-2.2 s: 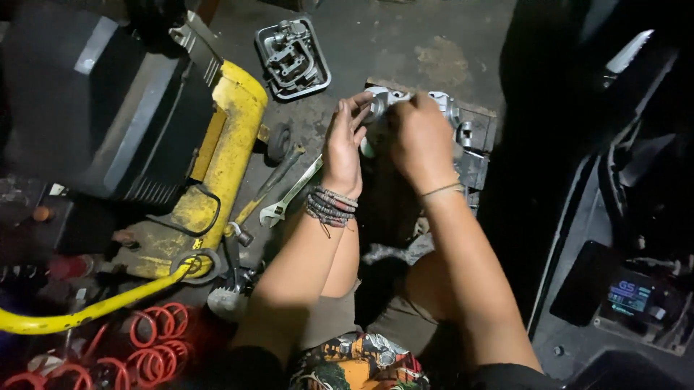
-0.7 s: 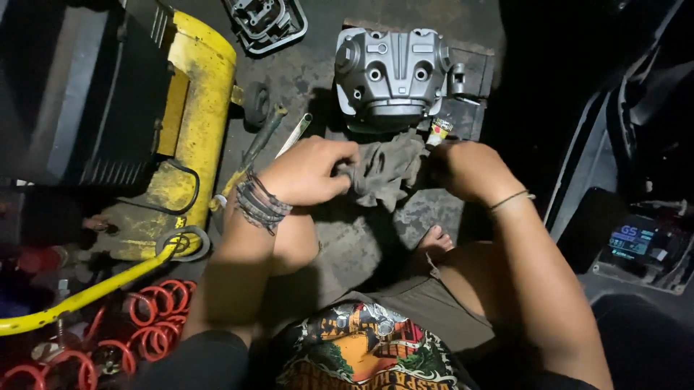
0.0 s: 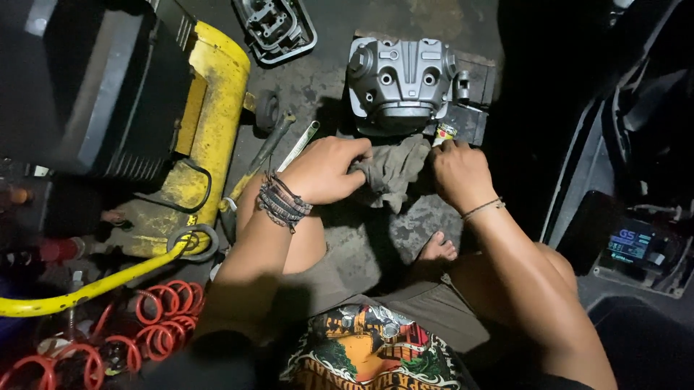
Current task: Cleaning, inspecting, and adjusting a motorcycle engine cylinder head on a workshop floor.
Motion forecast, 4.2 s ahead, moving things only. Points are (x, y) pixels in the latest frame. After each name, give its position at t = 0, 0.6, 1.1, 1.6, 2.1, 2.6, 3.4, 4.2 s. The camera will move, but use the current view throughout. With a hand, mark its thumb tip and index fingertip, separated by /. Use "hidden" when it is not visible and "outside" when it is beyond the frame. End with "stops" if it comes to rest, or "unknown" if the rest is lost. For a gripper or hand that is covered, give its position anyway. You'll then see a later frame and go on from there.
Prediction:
gray cloth rag: (395, 170) (344, 144) (376, 128) (398, 79) (394, 74) (392, 73) (398, 75) (401, 78)
thin screwdriver with black handle: hidden (474, 166) (417, 143) (452, 96) (446, 75) (443, 81) (443, 74) (455, 60)
left hand: (355, 173)/(364, 165) (300, 107)/(300, 92) (384, 126)/(392, 110) (396, 120)/(394, 75) (392, 123)/(387, 73) (397, 125)/(391, 76) (396, 126)/(393, 79) (405, 131)/(408, 76)
right hand: (443, 161)/(442, 156) (481, 180)/(480, 148) (425, 148)/(419, 135) (463, 124)/(452, 96) (464, 89)/(452, 80) (460, 86)/(446, 76) (470, 82)/(454, 76) (484, 58)/(475, 52)

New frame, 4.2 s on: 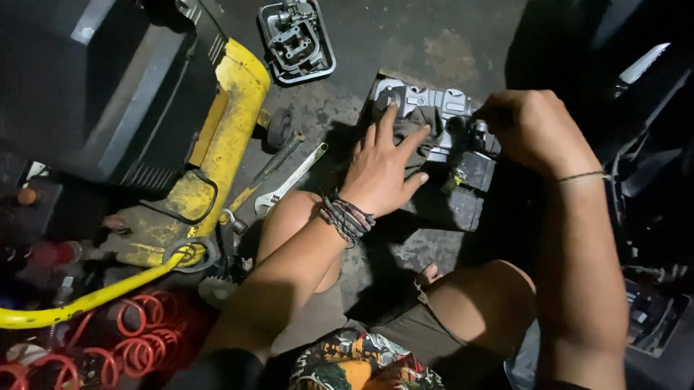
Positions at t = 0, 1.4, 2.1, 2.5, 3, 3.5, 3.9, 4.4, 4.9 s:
gray cloth rag: (419, 128) (418, 126) (418, 127) (417, 127) (415, 127) (420, 130) (416, 130) (353, 170) (353, 170)
thin screwdriver with black handle: (468, 119) (460, 129) (463, 134) (470, 132) (460, 133) (466, 149) (460, 183) (461, 162) (458, 169)
left hand: (417, 176)/(425, 127) (421, 182)/(428, 129) (421, 180)/(425, 128) (423, 182)/(427, 133) (423, 178)/(427, 132) (430, 185)/(432, 136) (431, 193)/(437, 134) (437, 174)/(445, 114) (432, 178)/(448, 118)
right hand: (495, 122)/(487, 116) (478, 141)/(461, 136) (478, 144)/(463, 134) (491, 142)/(476, 134) (474, 136)/(457, 130) (479, 161)/(467, 149) (451, 213)/(455, 169) (451, 180)/(461, 151) (454, 178)/(461, 151)

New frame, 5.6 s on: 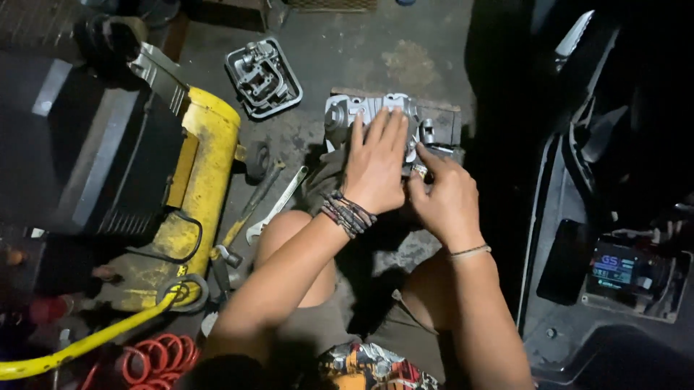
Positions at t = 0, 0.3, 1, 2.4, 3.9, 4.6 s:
thin screwdriver with black handle: (418, 158) (416, 160) (406, 158) (382, 142) (403, 152) (420, 143)
left hand: (405, 177)/(403, 119) (401, 174)/(402, 116) (391, 185)/(389, 121) (373, 145)/(364, 92) (387, 157)/(371, 78) (394, 191)/(377, 110)
right hand: (414, 177)/(418, 149) (409, 177)/(416, 148) (400, 185)/(407, 153) (381, 155)/(384, 126) (402, 174)/(409, 142) (415, 167)/(422, 140)

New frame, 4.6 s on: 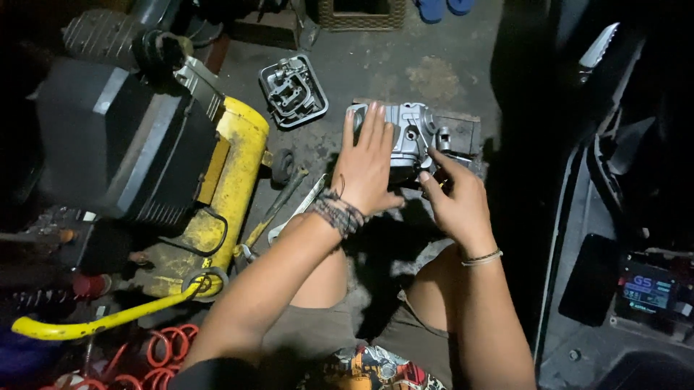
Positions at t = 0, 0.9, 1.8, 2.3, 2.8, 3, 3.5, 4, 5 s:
thin screwdriver with black handle: (428, 155) (437, 141) (441, 134) (434, 142) (426, 149) (429, 153) (466, 128) (463, 135) (474, 138)
left hand: (404, 202)/(388, 125) (405, 213)/(391, 131) (402, 143)/(404, 98) (399, 182)/(397, 107) (405, 180)/(398, 102) (405, 190)/(400, 123) (406, 199)/(399, 118) (431, 166)/(409, 98) (445, 155)/(425, 97)
right hand: (424, 178)/(431, 153) (430, 167)/(438, 141) (430, 165)/(443, 138) (425, 171)/(437, 142) (416, 173)/(430, 145) (421, 176)/(433, 146) (455, 157)/(467, 131) (452, 162)/(466, 134) (462, 168)/(476, 143)

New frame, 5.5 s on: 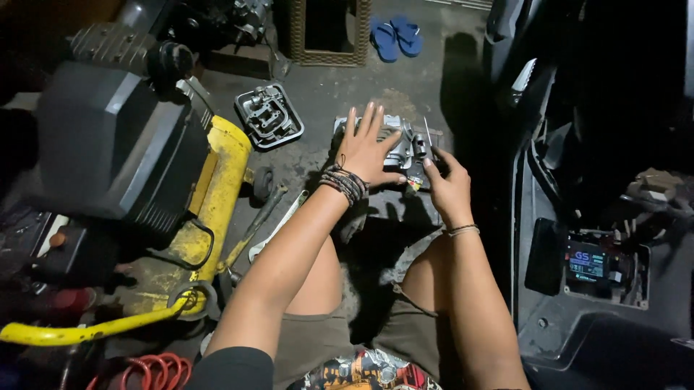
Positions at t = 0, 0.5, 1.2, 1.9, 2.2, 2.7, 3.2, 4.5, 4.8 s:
thin screwdriver with black handle: (432, 149) (440, 156) (429, 155) (412, 139) (409, 142) (423, 140) (416, 140) stops
left hand: (405, 182)/(397, 133) (400, 193)/(389, 143) (404, 185)/(393, 130) (390, 190)/(393, 136) (386, 202)/(384, 149) (389, 199)/(383, 147) (387, 187)/(370, 128) (392, 190)/(375, 126) (391, 175)/(374, 115)
right hand: (427, 162)/(435, 149) (432, 176)/(442, 156) (421, 178)/(433, 159) (406, 155)/(414, 139) (405, 159)/(415, 142) (418, 162)/(426, 144) (412, 161)/(420, 140) stops

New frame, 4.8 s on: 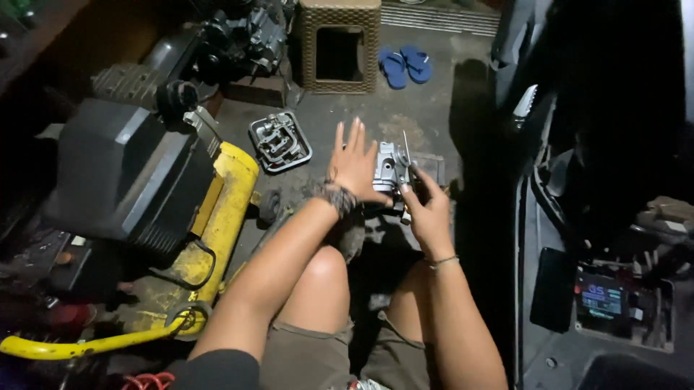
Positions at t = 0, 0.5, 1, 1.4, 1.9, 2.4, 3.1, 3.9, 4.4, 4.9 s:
thin screwdriver with black handle: (410, 166) (408, 165) (402, 174) (402, 167) (404, 167) (405, 169) (398, 167) stops
left hand: (389, 202)/(373, 143) (387, 211)/(371, 149) (383, 237)/(376, 168) (382, 207)/(375, 149) (393, 201)/(371, 143) (391, 200)/(370, 142) (383, 194)/(358, 139) (370, 220)/(342, 161) (373, 227)/(343, 180) (349, 189)/(344, 177)
right hand: (403, 189)/(413, 170) (403, 190)/(413, 168) (399, 200)/(408, 178) (394, 192)/(405, 172) (398, 191)/(406, 173) (401, 192)/(408, 172) (393, 190)/(401, 169) stops

